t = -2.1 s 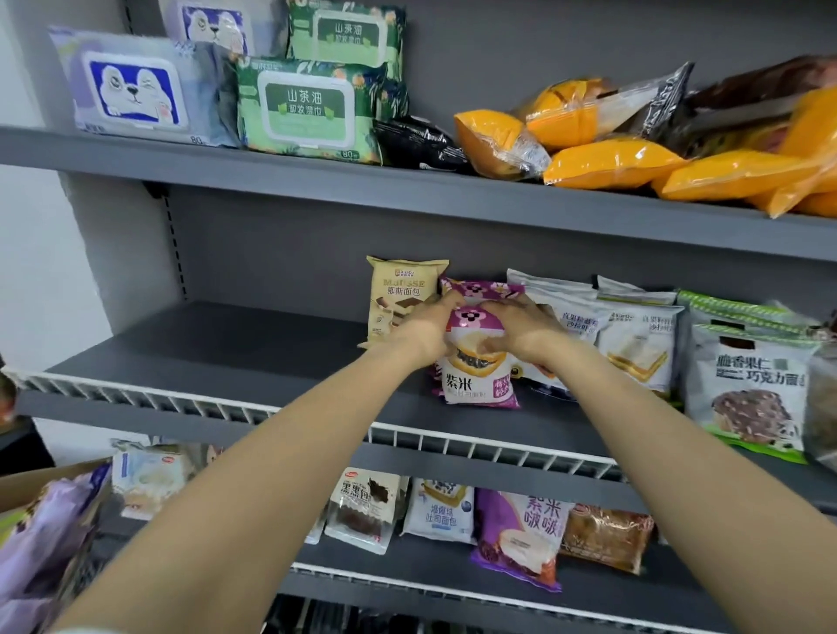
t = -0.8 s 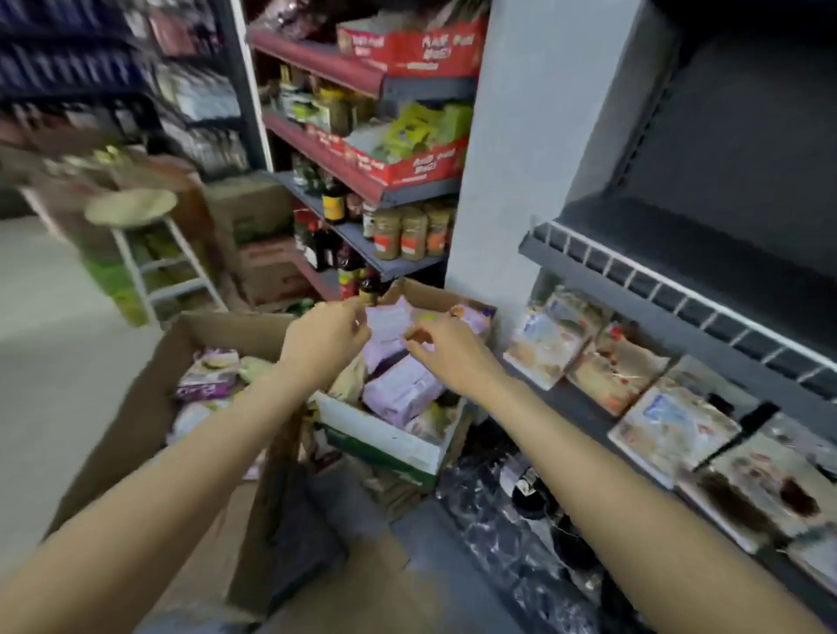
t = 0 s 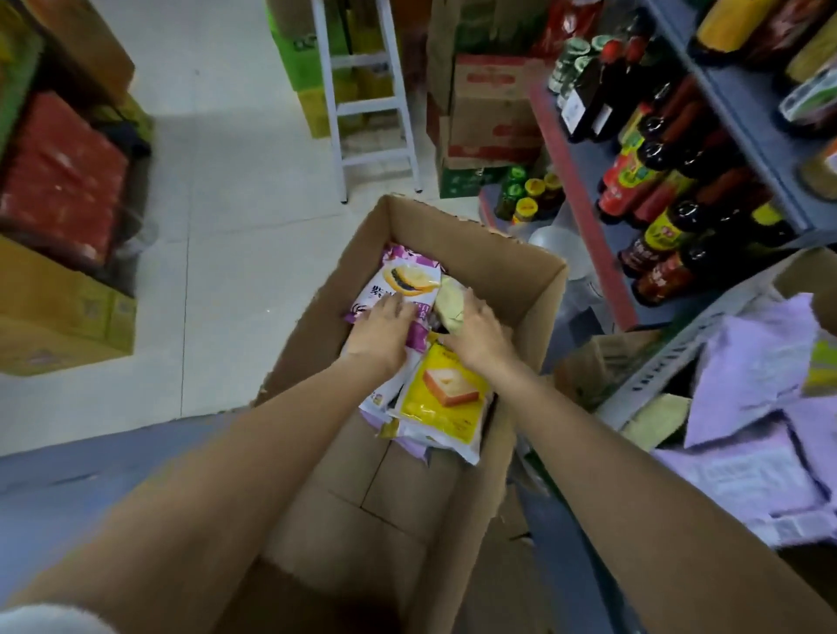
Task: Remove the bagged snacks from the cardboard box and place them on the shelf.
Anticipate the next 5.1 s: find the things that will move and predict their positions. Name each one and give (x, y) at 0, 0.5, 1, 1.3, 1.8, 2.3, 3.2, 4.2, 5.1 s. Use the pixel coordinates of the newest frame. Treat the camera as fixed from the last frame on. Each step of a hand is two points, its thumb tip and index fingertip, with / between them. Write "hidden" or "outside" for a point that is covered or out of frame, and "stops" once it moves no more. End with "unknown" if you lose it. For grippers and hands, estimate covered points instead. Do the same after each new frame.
purple and white rice bread bag: (399, 288) (424, 284) hidden hidden hidden hidden hidden hidden hidden
pale yellow bread bag: (451, 302) (458, 332) hidden hidden hidden hidden hidden hidden hidden
left hand: (393, 341)/(406, 304) (395, 289)/(401, 274) unknown
right hand: (438, 335)/(471, 289) (466, 283)/(477, 292) unknown

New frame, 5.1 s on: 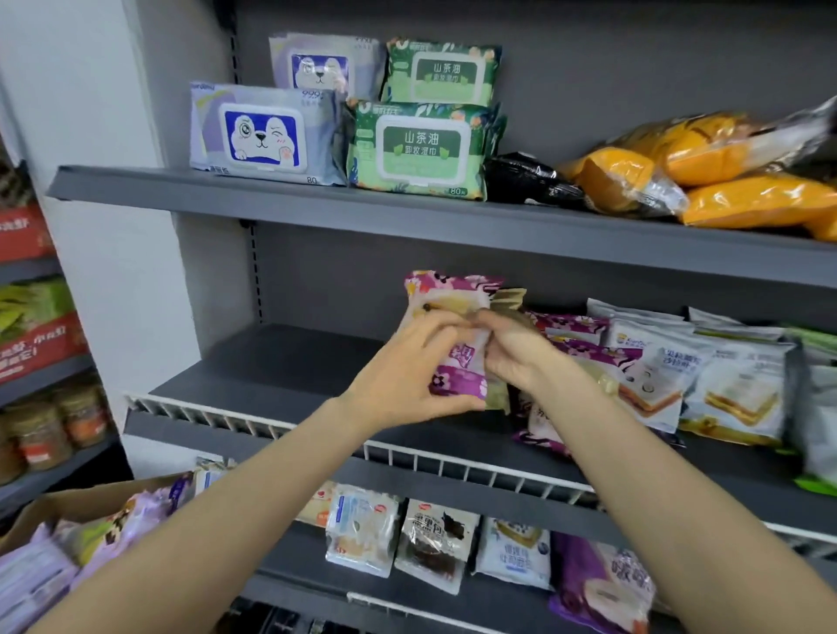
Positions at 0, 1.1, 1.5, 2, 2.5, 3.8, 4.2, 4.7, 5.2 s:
purple and white rice bread bag: (451, 333) (578, 427) (564, 435) (568, 424) stops
bright yellow cake bag: outside outside outside outside outside outside outside (343, 545) (796, 429)
white and gold toast bag: hidden hidden hidden outside outside outside outside (227, 440) (689, 347)
left hand: (479, 391)/(471, 340) (559, 417)/(542, 393) (490, 386)/(495, 377) outside outside outside outside (169, 412)/(157, 414) (712, 314)/(673, 343)
right hand: (461, 317)/(450, 314) (602, 381)/(599, 367) (566, 376)/(556, 346) (75, 562)/(54, 555) outside outside outside (344, 583)/(410, 558) (836, 405)/(822, 419)

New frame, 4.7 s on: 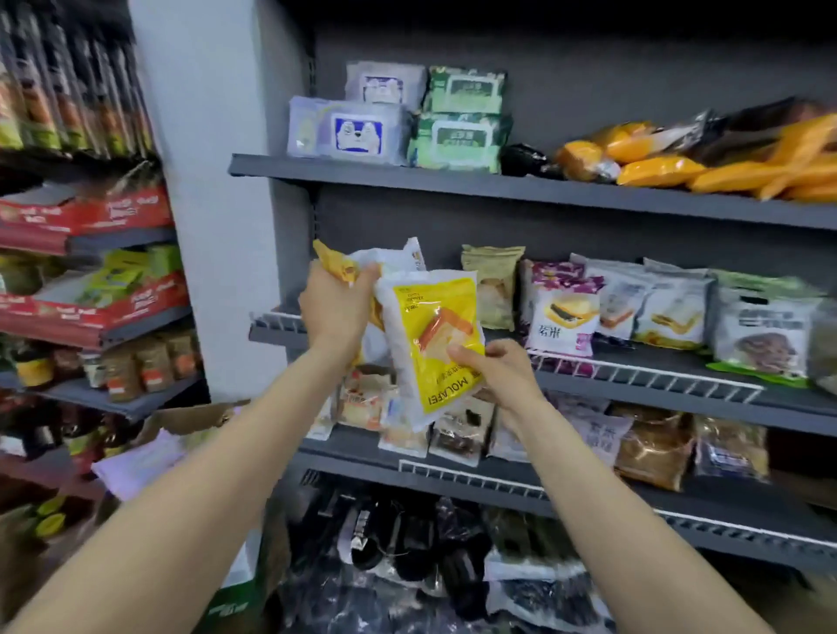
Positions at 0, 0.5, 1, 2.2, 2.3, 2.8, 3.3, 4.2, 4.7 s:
bright yellow cake bag: (438, 342) (704, 300) (712, 292) (705, 316) (713, 312) (759, 273) (721, 301) (729, 323) (729, 323)
white and gold toast bag: (379, 290) (627, 262) (646, 267) (660, 282) (661, 290) (668, 292) (662, 286) (676, 293) (665, 301)
green and white chocolate bread bag: (762, 337) (762, 337) (762, 337) (762, 337) (762, 337) (762, 337) (762, 337) (771, 380) (782, 345)
left hand: (371, 260)/(351, 272) (635, 236)/(615, 256) (648, 232)/(617, 240) (666, 250)/(639, 255) (670, 258)/(647, 266) (679, 260)/(646, 265) (671, 256)/(640, 262) (682, 263)/(659, 270) (658, 274)/(631, 283)
right hand: (445, 348)/(472, 349) (704, 286)/(699, 297) (715, 298)/(757, 262) (708, 290)/(700, 281) (713, 287)/(703, 276) (726, 292)/(758, 279) (687, 345)/(675, 332) (699, 351)/(702, 327) (769, 303)/(750, 294)

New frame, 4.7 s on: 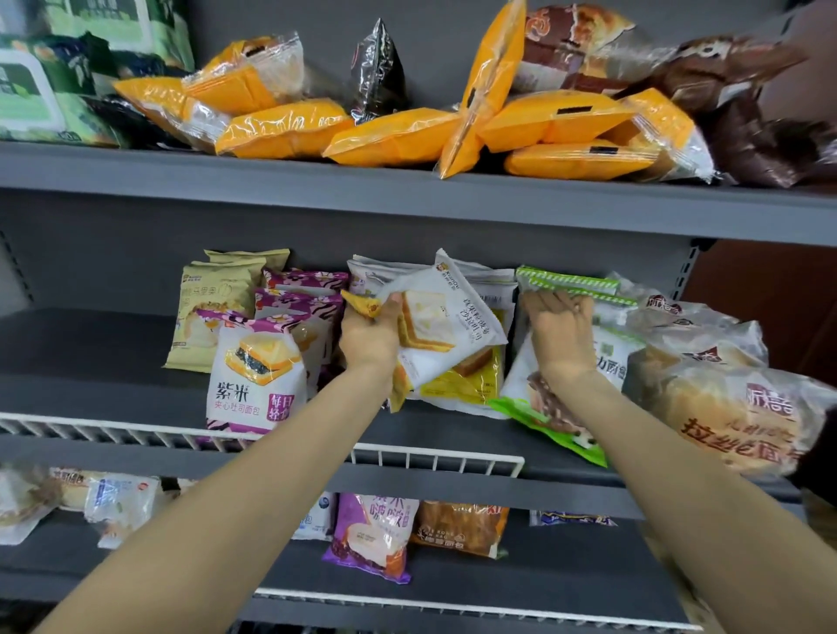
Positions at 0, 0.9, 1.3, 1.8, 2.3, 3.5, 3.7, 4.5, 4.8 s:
white and gold toast bag: (432, 324) (451, 340) (467, 348) (446, 363) (449, 368) hidden hidden hidden hidden
left hand: (394, 292)/(375, 303) (433, 358)/(421, 358) (416, 326)/(417, 347) (398, 366)/(398, 342) (393, 375)/(394, 349) outside outside outside outside
right hand: (552, 322)/(533, 310) (454, 364)/(496, 315) (517, 377)/(491, 306) (444, 385)/(463, 324) (444, 380)/(477, 332) outside outside outside outside

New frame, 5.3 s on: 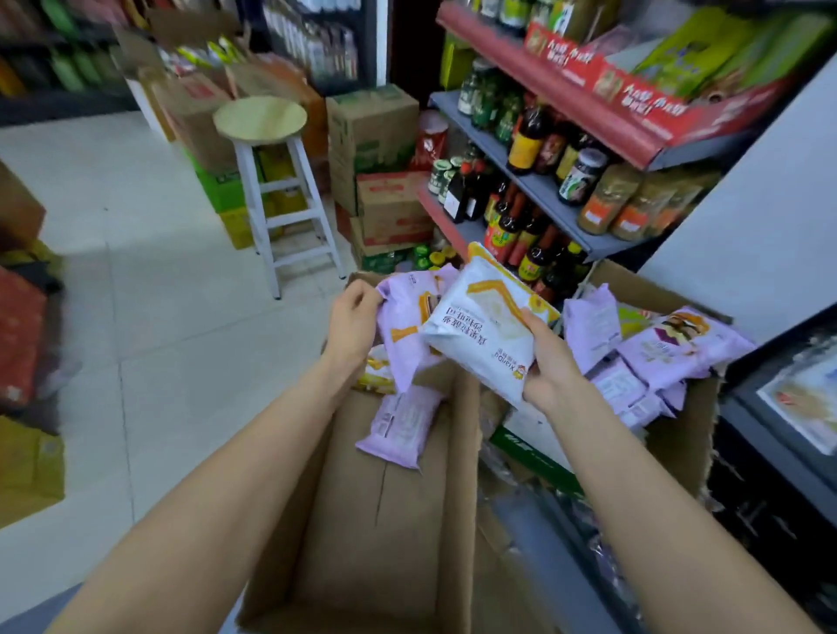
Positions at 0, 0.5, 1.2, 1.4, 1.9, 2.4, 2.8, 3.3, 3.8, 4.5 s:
white and gold toast bag: (487, 324) outside hidden hidden hidden hidden hidden hidden hidden hidden
lavender mousse bread bag: (412, 320) outside hidden hidden outside outside stops
left hand: (379, 298)/(375, 307) (832, 300)/outside unknown
right hand: (515, 308)/(494, 315) outside unknown

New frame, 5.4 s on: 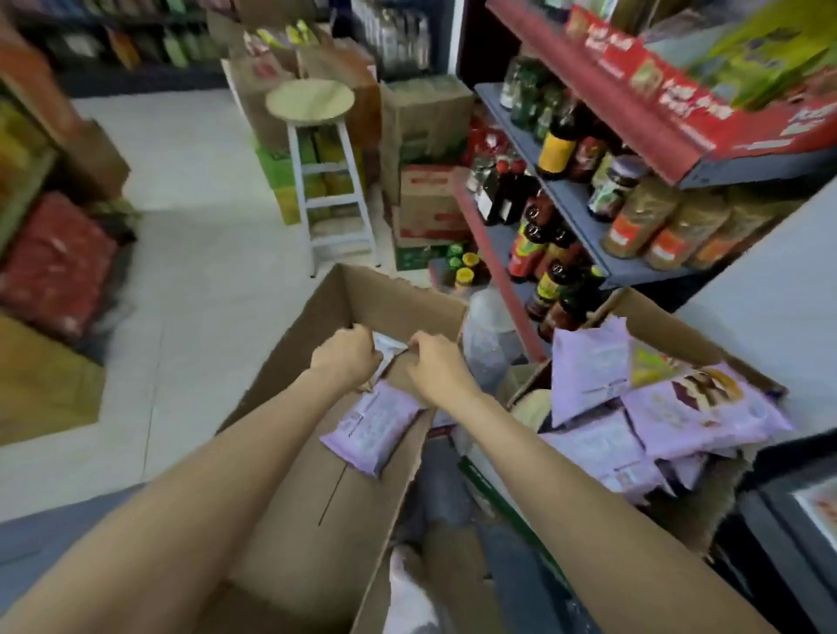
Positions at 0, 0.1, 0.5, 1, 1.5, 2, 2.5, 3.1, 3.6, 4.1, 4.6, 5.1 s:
white and gold toast bag: (386, 350) (386, 350) (361, 347) (350, 360) (413, 298) hidden hidden hidden hidden hidden hidden hidden
lavender mousse bread bag: (373, 426) (373, 426) (370, 436) (370, 412) (482, 285) hidden hidden hidden hidden hidden hidden hidden
left hand: (375, 347)/(364, 345) (358, 358)/(351, 358) (345, 372)/(353, 353) (341, 355)/(341, 351) (397, 263)/(391, 274) unknown
right hand: (411, 361)/(411, 348) (388, 362)/(394, 350) (366, 400)/(382, 389) (360, 380)/(371, 373) (493, 318)/(506, 281) unknown

